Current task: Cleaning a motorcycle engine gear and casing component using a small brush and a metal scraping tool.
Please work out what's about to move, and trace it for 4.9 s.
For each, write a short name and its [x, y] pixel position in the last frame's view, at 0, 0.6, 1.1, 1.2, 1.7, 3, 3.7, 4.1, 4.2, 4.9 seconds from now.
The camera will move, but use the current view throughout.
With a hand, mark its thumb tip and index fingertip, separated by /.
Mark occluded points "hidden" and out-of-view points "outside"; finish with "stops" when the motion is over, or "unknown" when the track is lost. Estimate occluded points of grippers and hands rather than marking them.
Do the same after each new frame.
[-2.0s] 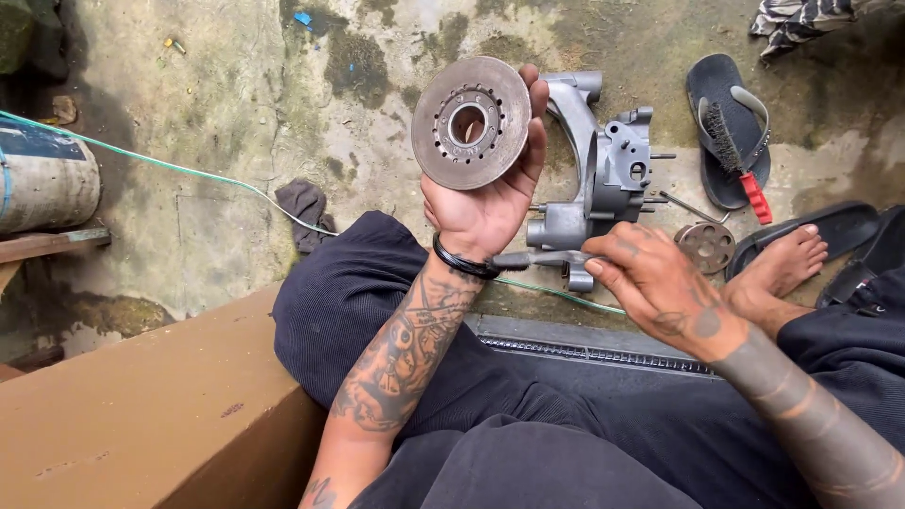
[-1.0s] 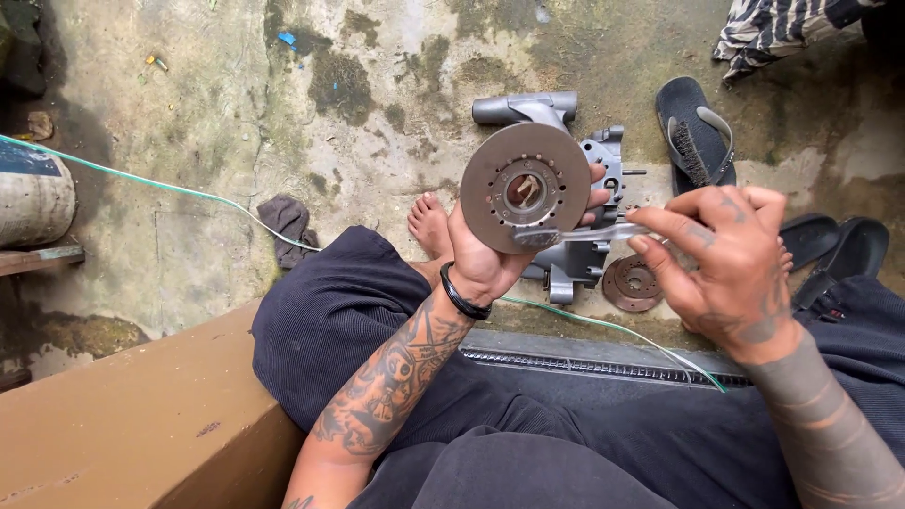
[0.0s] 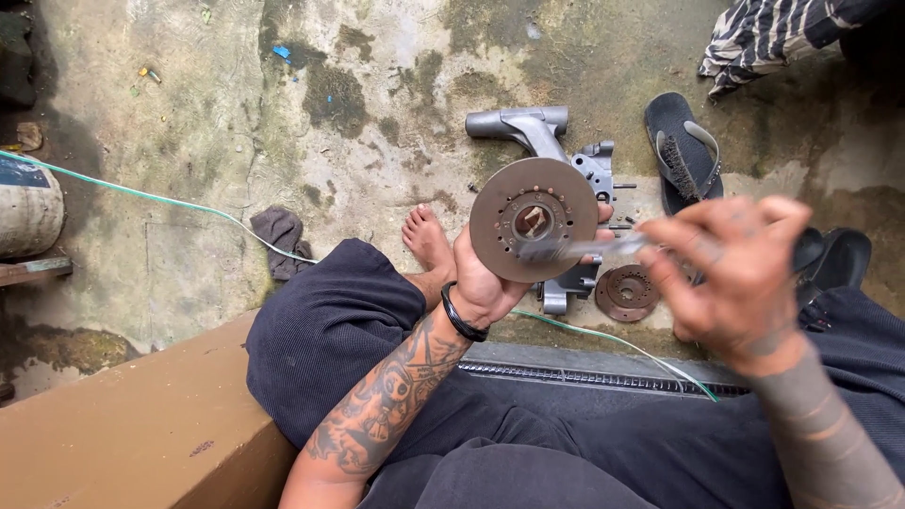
round metal clutch disc with gear: [533, 221] [544, 235] [557, 243] [552, 238] [553, 244] [558, 241] [558, 241] [553, 243] [553, 242] [559, 238]
clear-handled toothbrush with dark bristles: [601, 247] [631, 198] [581, 271] [585, 253] [626, 217] [632, 211] [624, 217] [606, 237] [590, 255] [584, 260]
left hand: [497, 200]/[560, 180] [514, 212]/[571, 192] [527, 232]/[558, 215] [523, 225]/[561, 208] [524, 220]/[578, 200] [527, 218]/[582, 198] [526, 218]/[581, 199] [521, 220]/[575, 204] [520, 220]/[571, 205] [524, 223]/[567, 211]
right hand: [641, 245]/[640, 224] [667, 217]/[670, 193] [624, 259]/[623, 239] [631, 244]/[630, 225] [665, 222]/[665, 211] [673, 219]/[674, 203] [668, 226]/[669, 208] [648, 236]/[649, 220] [635, 244]/[636, 227] [631, 248]/[629, 225]

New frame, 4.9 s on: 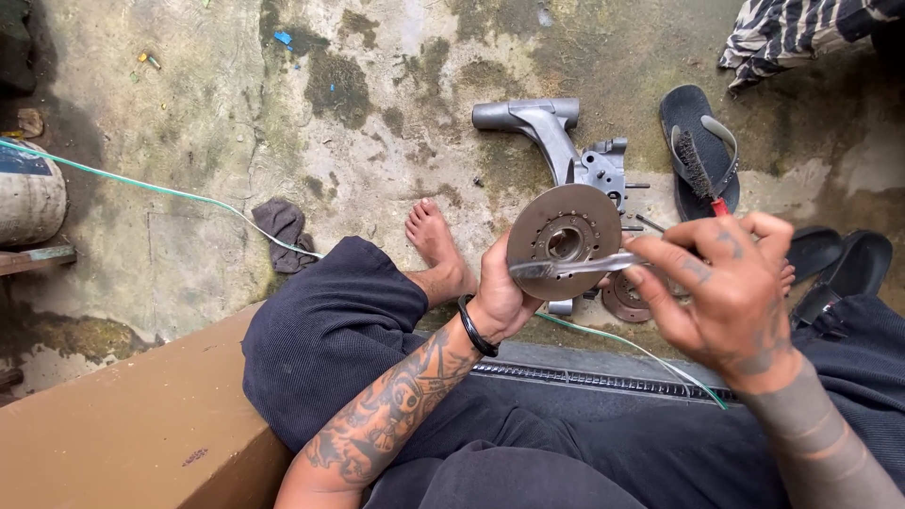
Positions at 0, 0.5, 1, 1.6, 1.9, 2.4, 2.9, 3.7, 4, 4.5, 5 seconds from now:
clear-handled toothbrush with dark bristles: [590, 266] [625, 221] [637, 220] [622, 225] [603, 254] [638, 218] [602, 260] [591, 263] [595, 264] [605, 252] [639, 220]
right hand: [639, 254]/[638, 230] [665, 227]/[667, 206] [675, 230]/[675, 215] [664, 230]/[666, 214] [651, 244]/[648, 226] [670, 232]/[674, 210] [643, 253]/[642, 228] [634, 255]/[633, 229] [638, 260]/[635, 235] [649, 251]/[647, 230] [669, 237]/[673, 212]

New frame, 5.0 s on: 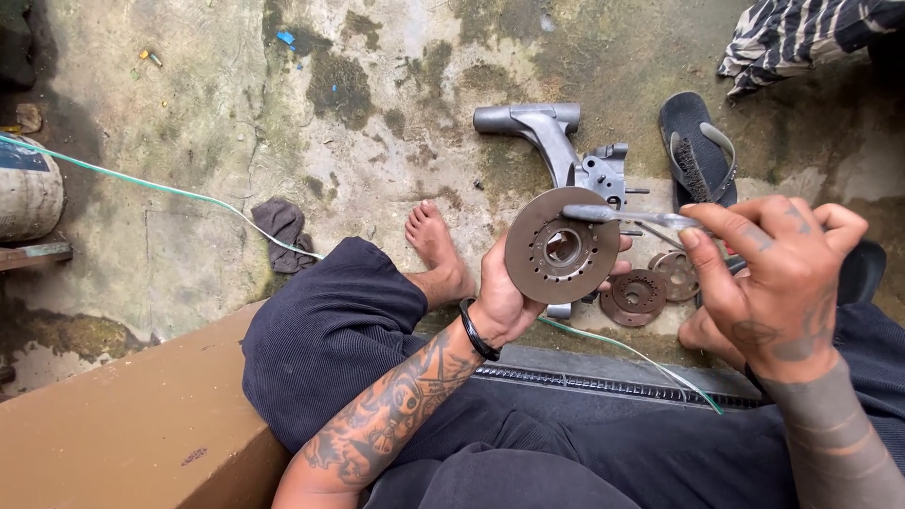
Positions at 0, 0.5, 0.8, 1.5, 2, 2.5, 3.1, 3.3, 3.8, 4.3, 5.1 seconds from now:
round metal clutch disc with gear: [563, 245] [561, 241] [562, 240] [560, 237] [553, 241] [570, 264] [571, 277] [546, 258] [568, 292] [549, 271] [532, 262]
clear-handled toothbrush with dark bristles: [646, 216] [606, 251] [608, 246] [625, 228] [596, 272] [620, 310] [643, 298] [701, 293] [621, 309] [641, 185] [521, 242]
left hand: [531, 217]/[588, 199] [530, 216]/[580, 199] [528, 217]/[586, 204] [527, 213]/[580, 195] [520, 219]/[573, 198] [551, 255]/[582, 226] [581, 293]/[599, 247] [510, 235]/[582, 210] [535, 251]/[613, 239] [512, 231]/[595, 218] [492, 235]/[563, 201]
right hand: [677, 235]/[681, 209] [645, 255]/[644, 229] [651, 251]/[650, 226] [655, 240]/[656, 218] [644, 275]/[642, 247] [660, 348]/[660, 329] [702, 354]/[702, 365] [773, 364]/[765, 344] [705, 287]/[710, 247] [690, 191]/[685, 172] [550, 211]/[572, 188]

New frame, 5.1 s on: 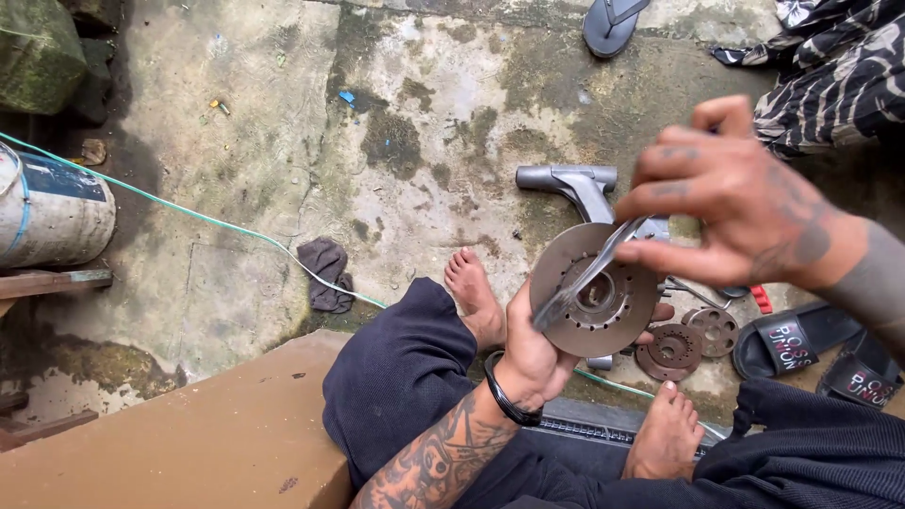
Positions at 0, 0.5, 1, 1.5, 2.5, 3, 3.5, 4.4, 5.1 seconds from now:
round metal clutch disc with gear: [593, 290] [589, 297] [607, 311] [612, 321] [594, 306] [607, 292] [624, 286] [660, 325] [657, 317]
clear-handled toothbrush with dark bristles: [594, 267] [599, 248] [667, 245] [670, 308] [673, 337] [727, 242] [681, 297] [732, 290] [723, 294]
left hand: [558, 265]/[620, 239] [553, 265]/[622, 245] [572, 277]/[641, 264] [580, 283]/[642, 273] [561, 273]/[620, 252] [569, 277]/[621, 249] [606, 300]/[612, 250] [662, 360]/[637, 279] [664, 358]/[636, 275]
right hand: [625, 240]/[638, 224] [587, 267]/[636, 218] [665, 262]/[715, 217] [678, 306]/[721, 265] [681, 336]/[743, 290] [720, 254]/[792, 224] [707, 310]/[716, 259] [734, 312]/[726, 296] [739, 308]/[704, 286]

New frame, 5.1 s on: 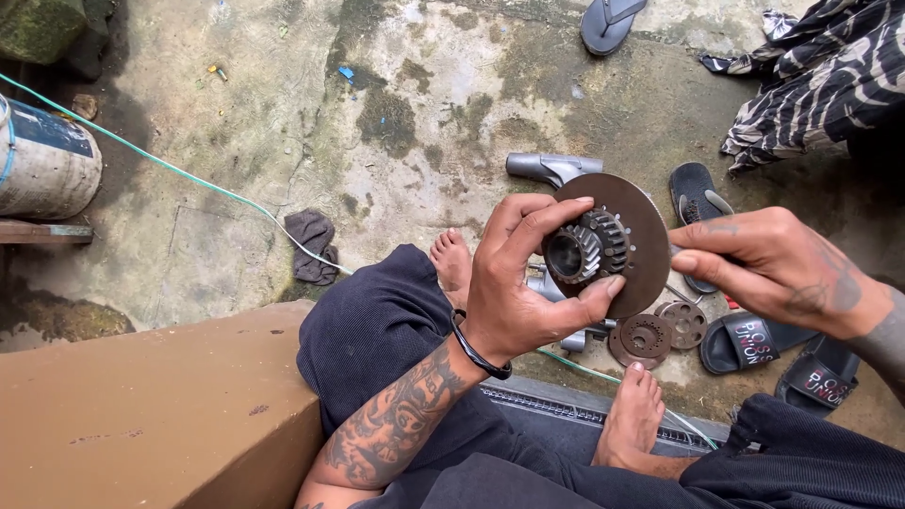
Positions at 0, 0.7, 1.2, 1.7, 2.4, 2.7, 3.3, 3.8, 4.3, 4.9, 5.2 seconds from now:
round metal clutch disc with gear: [605, 246] [614, 253] [619, 254] [632, 259] [618, 248] [630, 254] [634, 271] [658, 282] [653, 264] [622, 239] [624, 249]
clear-handled toothbrush with dark bristles: [674, 249] [697, 247] hidden hidden [689, 204] [719, 212] [713, 219] [761, 205] [788, 193] [820, 160] [764, 239]
left hand: [611, 285]/[588, 205] [620, 292]/[599, 213] [619, 290]/[594, 219] [622, 294]/[597, 220] [618, 294]/[634, 228] [629, 295]/[650, 264] [637, 337]/[648, 331] [626, 326]/[649, 314] [631, 321]/[643, 256] [616, 298]/[609, 231] [609, 298]/[618, 236]
right hand: [687, 260]/[659, 243] [700, 271]/[676, 236] [678, 262]/[656, 252] [692, 247]/[666, 235] [688, 253]/[647, 236] [685, 254]/[679, 255] [681, 261]/[662, 255] [707, 243]/[688, 241] [706, 234]/[687, 235] [824, 197]/[763, 178] [782, 229]/[789, 235]

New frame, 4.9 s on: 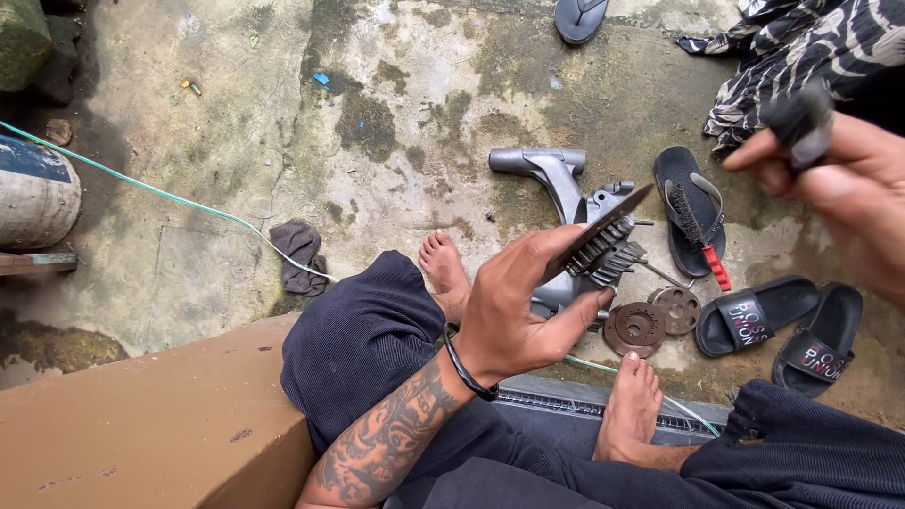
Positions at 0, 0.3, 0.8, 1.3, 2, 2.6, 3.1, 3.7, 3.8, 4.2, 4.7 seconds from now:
round metal clutch disc with gear: [602, 238] [604, 248] [604, 251] [605, 251] [610, 256] [607, 258] [611, 266] [585, 233] [578, 231] [570, 223] [585, 239]
clear-handled toothbrush with dark bristles: [803, 141] [750, 225] [721, 220] [709, 217] [709, 234] [697, 230] [684, 213] [755, 186] [714, 217] [661, 239] [667, 253]
left hand: [600, 298]/[587, 230] [593, 299]/[596, 236] [592, 300]/[596, 239] [596, 303]/[601, 241] [600, 309]/[604, 243] [602, 319]/[603, 242] [594, 302]/[602, 233] [591, 291]/[579, 222] [593, 291]/[576, 224] [587, 274]/[567, 232] [586, 283]/[575, 225]
right hand: [809, 181]/[746, 162] [768, 214]/[776, 220] [735, 222]/[768, 189] [723, 213]/[757, 189] [726, 241]/[763, 186] [715, 226]/[746, 188] [704, 210]/[750, 196] [789, 181]/[792, 161] [769, 206]/[771, 172] [696, 257]/[701, 211] [689, 275]/[700, 243]

